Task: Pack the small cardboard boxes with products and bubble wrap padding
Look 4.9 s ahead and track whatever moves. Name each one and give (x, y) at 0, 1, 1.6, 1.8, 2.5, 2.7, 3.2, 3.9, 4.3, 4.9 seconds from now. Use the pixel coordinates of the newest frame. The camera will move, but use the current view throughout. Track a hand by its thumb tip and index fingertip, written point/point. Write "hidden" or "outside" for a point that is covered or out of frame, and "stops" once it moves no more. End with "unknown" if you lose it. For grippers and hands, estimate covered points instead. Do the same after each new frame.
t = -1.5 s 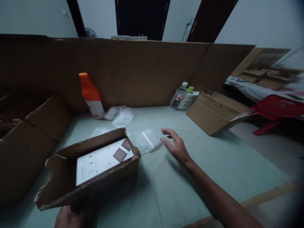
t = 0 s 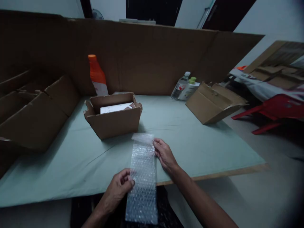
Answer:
clear bubble wrap strip: (143, 177) (140, 155) (136, 154) (137, 154) (129, 163) (130, 164) (125, 108) (98, 114) (95, 110) (104, 103)
left hand: (135, 178)/(137, 172) (128, 181)/(135, 170) (128, 166)/(129, 164) (130, 172)/(132, 162) (127, 168)/(126, 159) (129, 166)/(129, 161) (97, 133)/(87, 125) (104, 132)/(96, 123) (102, 133)/(97, 125) (112, 126)/(109, 127)
right hand: (153, 141)/(152, 140) (148, 165)/(152, 147) (143, 175)/(139, 168) (143, 170)/(139, 167) (137, 168)/(133, 168) (139, 167)/(139, 151) (129, 106)/(125, 101) (95, 110)/(97, 111) (101, 102)/(100, 101) (141, 119)/(142, 108)

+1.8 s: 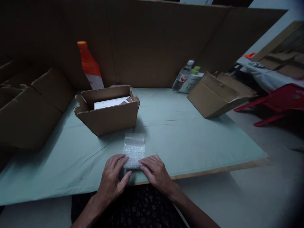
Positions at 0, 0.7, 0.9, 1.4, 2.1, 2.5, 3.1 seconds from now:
clear bubble wrap strip: (134, 153) (127, 163) (129, 164) (124, 104) (97, 110) (92, 107) (96, 99)
left hand: (128, 169)/(129, 159) (124, 166)/(124, 156) (126, 164)/(127, 157) (90, 130)/(79, 122) (100, 129)/(91, 119) (97, 129)/(92, 121) (108, 122)/(104, 123)
right hand: (141, 167)/(137, 164) (135, 165)/(131, 165) (137, 164)/(137, 148) (122, 100)/(118, 95) (88, 106)/(90, 107) (92, 97)/(92, 95) (139, 114)/(140, 101)

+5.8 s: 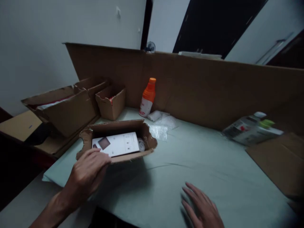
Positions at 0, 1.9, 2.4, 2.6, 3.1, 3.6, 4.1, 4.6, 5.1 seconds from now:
small cardboard box with white product: (116, 143) (121, 151) (146, 129) stops
clear bubble wrap strip: (142, 145) (194, 171) (199, 172) (188, 168) (185, 211) (179, 185) (171, 182) (183, 214) (186, 208)
left hand: (104, 161)/(111, 161) (113, 167)/(104, 152) (133, 143)/(126, 136) (128, 152)/(118, 142) (168, 218)/(174, 201) (164, 172)/(161, 159) (154, 191)/(160, 193) outside outside
right hand: (182, 200)/(178, 186) (187, 175)/(184, 162) (166, 151)/(165, 139) (183, 166)/(184, 160) (193, 218)/(188, 200) (195, 190)/(192, 181) (168, 180)/(166, 174) (178, 169)/(177, 162) (193, 209)/(186, 193)

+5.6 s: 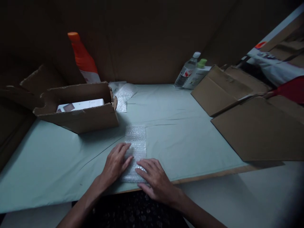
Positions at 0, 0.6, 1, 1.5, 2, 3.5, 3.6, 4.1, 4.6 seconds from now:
small cardboard box with white product: (78, 108) (78, 108) (78, 108) (78, 108) (78, 108) (83, 110) (86, 109) (89, 108) (89, 109)
clear bubble wrap strip: (135, 154) (136, 150) (133, 158) (129, 153) (128, 151) (97, 83) (90, 80) (101, 94) (101, 98)
left hand: (129, 156)/(131, 146) (126, 161)/(127, 153) (122, 172)/(128, 164) (121, 164)/(120, 154) (119, 155)/(114, 144) (103, 131)/(104, 126) (104, 132)/(104, 127) (105, 133)/(107, 127) (105, 132)/(107, 127)
right hand: (140, 182)/(135, 173) (144, 170)/(139, 164) (142, 171)/(138, 165) (136, 162)/(132, 157) (135, 151)/(133, 147) (116, 83)/(116, 72) (106, 79)/(103, 70) (106, 89)/(106, 92) (107, 99)/(109, 102)

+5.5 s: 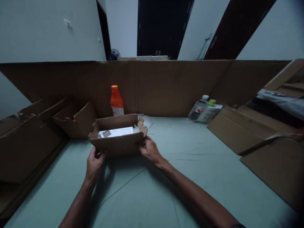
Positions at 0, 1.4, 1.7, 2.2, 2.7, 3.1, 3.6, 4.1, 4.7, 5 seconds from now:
small cardboard box with white product: (119, 136) (138, 149) (187, 148) (216, 136) (215, 134) (218, 132) stops
small cardboard box with red snack packets: (76, 120) (76, 120) (76, 120) (76, 120) (76, 120) (76, 120) (76, 120) (76, 120) (83, 129) (82, 169)
clear bubble wrap strip: (136, 129) (165, 156) (221, 157) hidden hidden hidden hidden hidden hidden hidden
left hand: (108, 148)/(103, 141) (127, 165)/(122, 155) (181, 157)/(168, 142) (219, 149)/(206, 133) (217, 149)/(212, 140) (207, 183)/(209, 172) (164, 205)/(168, 193) (87, 133)/(86, 127) (76, 136)/(77, 137) (43, 222)/(42, 209)
right hand: (138, 144)/(138, 139) (166, 180)/(177, 148) (211, 173)/(226, 157) (228, 154)/(255, 147) (227, 159)/(241, 152) (227, 168)/(225, 164) (177, 170)/(177, 160) (145, 166)/(143, 155) stops

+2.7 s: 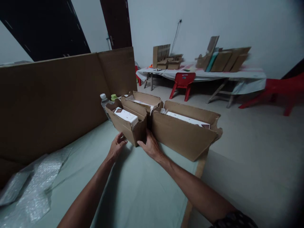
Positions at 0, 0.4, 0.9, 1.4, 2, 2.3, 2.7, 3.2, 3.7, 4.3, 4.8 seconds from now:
clear bubble wrap strip: (26, 211) (26, 211) (26, 211) (26, 211) (26, 211) (26, 211) (26, 211) (26, 211) (12, 226) outside hidden
left hand: (127, 140)/(124, 131) (127, 189)/(127, 172) outside unknown
right hand: (139, 141)/(143, 128) (141, 150)/(141, 145) (102, 200)/(101, 183) outside outside outside outside outside (38, 205)/(43, 205) outside unknown

